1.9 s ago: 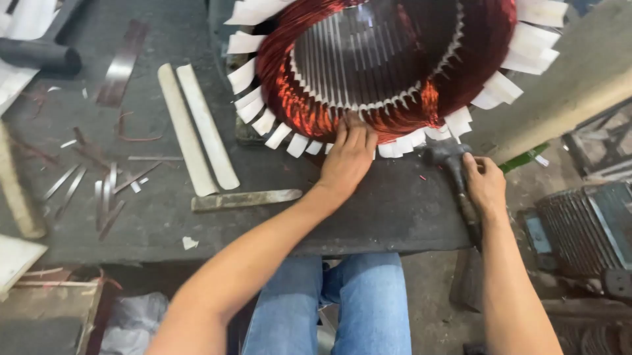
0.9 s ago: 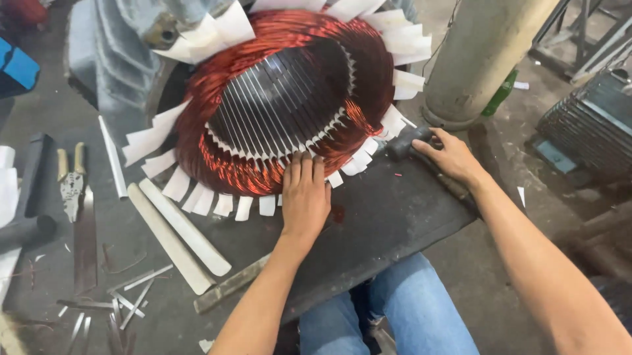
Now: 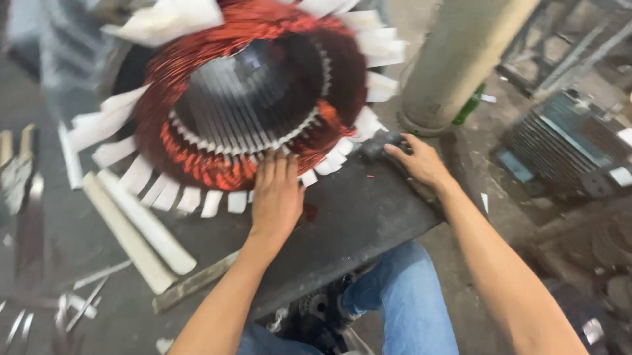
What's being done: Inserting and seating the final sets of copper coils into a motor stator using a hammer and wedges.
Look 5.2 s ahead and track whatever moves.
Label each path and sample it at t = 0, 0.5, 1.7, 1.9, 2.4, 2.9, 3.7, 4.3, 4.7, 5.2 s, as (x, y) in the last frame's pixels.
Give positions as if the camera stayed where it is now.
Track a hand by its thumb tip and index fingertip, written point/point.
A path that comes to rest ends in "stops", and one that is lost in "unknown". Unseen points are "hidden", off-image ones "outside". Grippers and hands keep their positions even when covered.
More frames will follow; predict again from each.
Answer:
white folded insulation strip: (146, 223) (146, 223) (146, 223) (146, 223) (112, 205) (79, 242) (348, 213) (323, 204) (295, 151) (275, 92)
cream folded insulation strip: (127, 234) (127, 234) (127, 234) (127, 234) (102, 211) (74, 247) (271, 295) (132, 261) (160, 260) (168, 270)
left hand: (302, 190)/(292, 156) (289, 181)/(291, 156) (289, 195)/(286, 169) (195, 257)/(195, 252) (151, 247)/(124, 240) (116, 272)/(100, 266) (317, 339)/(303, 345) (169, 330)/(163, 321) (191, 332)/(169, 312) (199, 330)/(167, 315)
right hand: (384, 145)/(398, 136) (382, 150)/(394, 140) (381, 141)/(395, 134) (381, 145)/(395, 136) (386, 141)/(399, 133) (395, 147)/(403, 130) (348, 238)/(345, 240) (308, 205)/(311, 188) (282, 156)/(286, 150) (272, 109)/(260, 106)

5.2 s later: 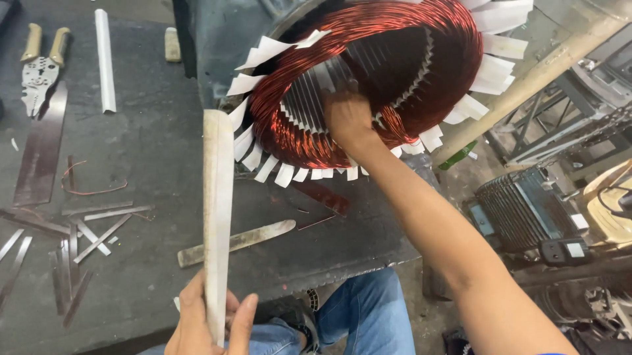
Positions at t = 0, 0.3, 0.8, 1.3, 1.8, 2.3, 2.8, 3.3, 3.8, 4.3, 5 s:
white folded insulation strip: (341, 87) (325, 74) (324, 74) (338, 77) (329, 84) stops
cream folded insulation strip: (217, 227) (228, 226) (240, 222) (268, 231) (323, 241) (326, 217) (320, 217) (319, 225) (317, 222) (328, 226) (315, 217)
left hand: (250, 295)/(215, 273) (254, 291)/(222, 267) (254, 290)/(234, 264) (273, 293)/(251, 260) (332, 280)/(314, 266) (335, 174)/(318, 148) (325, 155)/(327, 141) (334, 144)/(329, 134) (325, 138)/(325, 126) (328, 141)/(336, 130) (323, 138)/(332, 129)
right hand: (338, 101)/(326, 95) (326, 82)/(318, 85) (330, 81)/(325, 90) (333, 108)/(312, 87) (352, 250)/(340, 213) (340, 196)/(344, 168) (348, 192)/(349, 168) (344, 190)/(341, 170) (347, 190)/(346, 171) (356, 187)/(349, 171) (347, 185)/(342, 170)

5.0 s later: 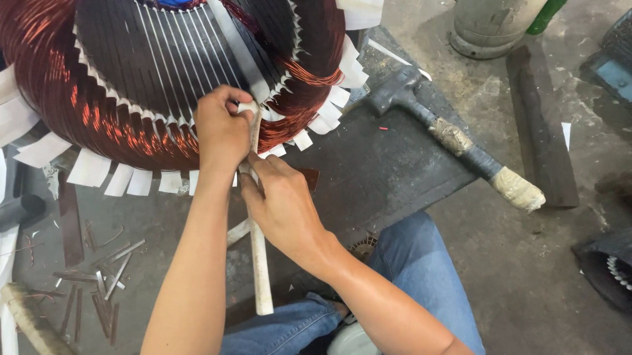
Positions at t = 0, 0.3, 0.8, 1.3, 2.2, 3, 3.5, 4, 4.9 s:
cream folded insulation strip: (255, 209) (260, 196) (265, 162) (256, 118) (242, 98) (213, 65) (222, 68) (210, 33) (222, 67)
loose copper coil bundle: (307, 75) (307, 75) (307, 75) (307, 75) (307, 75) (307, 75) (307, 75) (307, 75) (320, 69)
left hand: (249, 115)/(252, 101) (245, 103)/(249, 92) (232, 86)/(244, 74) (253, 90)/(251, 80) (234, 61)/(246, 58) (243, 69)/(236, 43) (248, 72)/(234, 32) (243, 42)/(234, 21) (339, 88)/(316, 58)
right hand: (245, 176)/(246, 156) (257, 162)/(259, 140) (281, 184)/(274, 161) (269, 126)/(261, 109) (270, 145)/(255, 127) (263, 124)/(258, 105) (261, 114)/(247, 101) (251, 110)/(249, 102) (340, 81)/(347, 81)

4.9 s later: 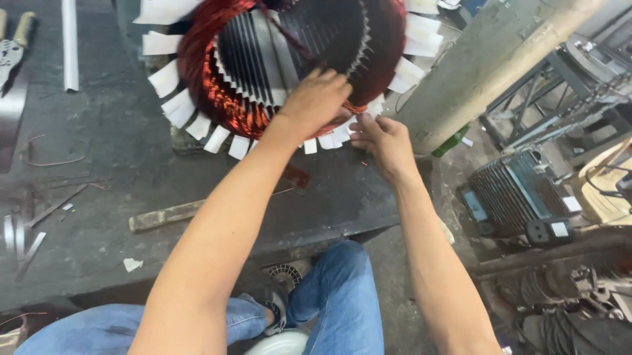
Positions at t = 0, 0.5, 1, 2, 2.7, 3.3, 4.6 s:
loose copper coil bundle: (346, 103) (327, 103) (321, 111) (320, 102) (307, 106) (301, 109) (297, 109)
left hand: (356, 120)/(346, 94) (346, 122)/(333, 105) (339, 130)/(327, 123) (336, 129)/(322, 120) (325, 130)/(320, 123) (284, 170)/(284, 154) (269, 194)/(275, 193)
right hand: (365, 115)/(362, 119) (357, 114)/(353, 120) (349, 118)/(343, 130) (349, 125)/(348, 113) (340, 136)/(339, 127) (302, 122)/(306, 113) (299, 127)/(305, 113)

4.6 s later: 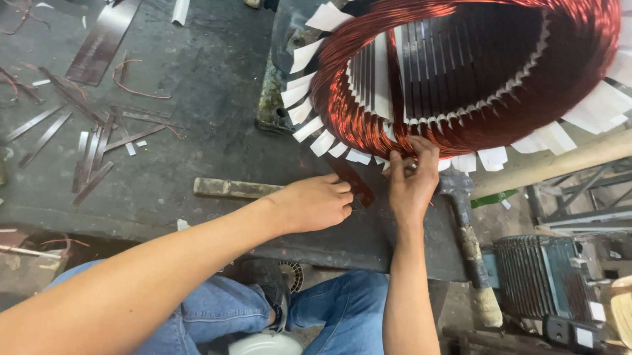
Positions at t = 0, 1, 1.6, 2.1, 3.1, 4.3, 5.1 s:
loose copper coil bundle: (402, 133) (401, 133) (401, 130) (397, 136) (393, 124) (396, 126) (399, 110)
left hand: (337, 207)/(342, 208) (402, 157)/(404, 153) (404, 151)/(400, 141) (377, 187)/(381, 163) (367, 174)/(365, 170) (366, 178)/(367, 171) (367, 180)/(363, 177)
right hand: (397, 153)/(410, 140) (427, 156)/(425, 164) (412, 157)/(406, 173) (391, 146)/(404, 142) (392, 139)/(401, 139) (392, 138)/(403, 140) (389, 48)/(406, 67)

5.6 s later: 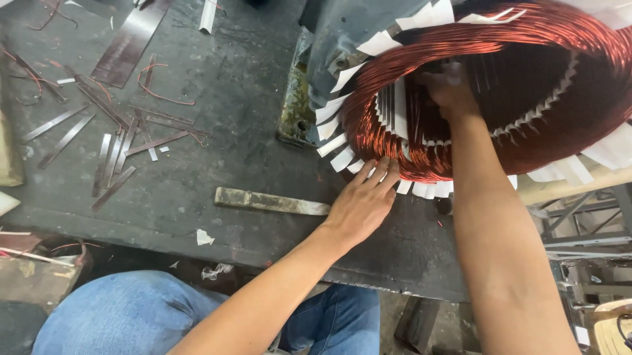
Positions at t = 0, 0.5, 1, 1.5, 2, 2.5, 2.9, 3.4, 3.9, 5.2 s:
loose copper coil bundle: (417, 128) (417, 132) (430, 127) (434, 145) (431, 143) (427, 141) (430, 140) (433, 145) (427, 140) (432, 146)
left hand: (388, 196)/(383, 193) (382, 195)/(383, 191) (390, 193)/(387, 187) (390, 194)/(388, 187) (395, 196)/(398, 184) (390, 202)/(399, 189) (389, 203)/(398, 191) (389, 204)/(399, 191) (391, 204)/(406, 186) (402, 184)/(414, 174)
right hand: (415, 76)/(419, 74) (413, 79)/(416, 81) (410, 138)/(417, 133) (424, 153)/(440, 142) (415, 154)/(427, 145) (411, 153)/(424, 142) (411, 150)/(427, 142) (420, 155)/(430, 146) (410, 148)/(429, 144) (431, 159)/(436, 144)

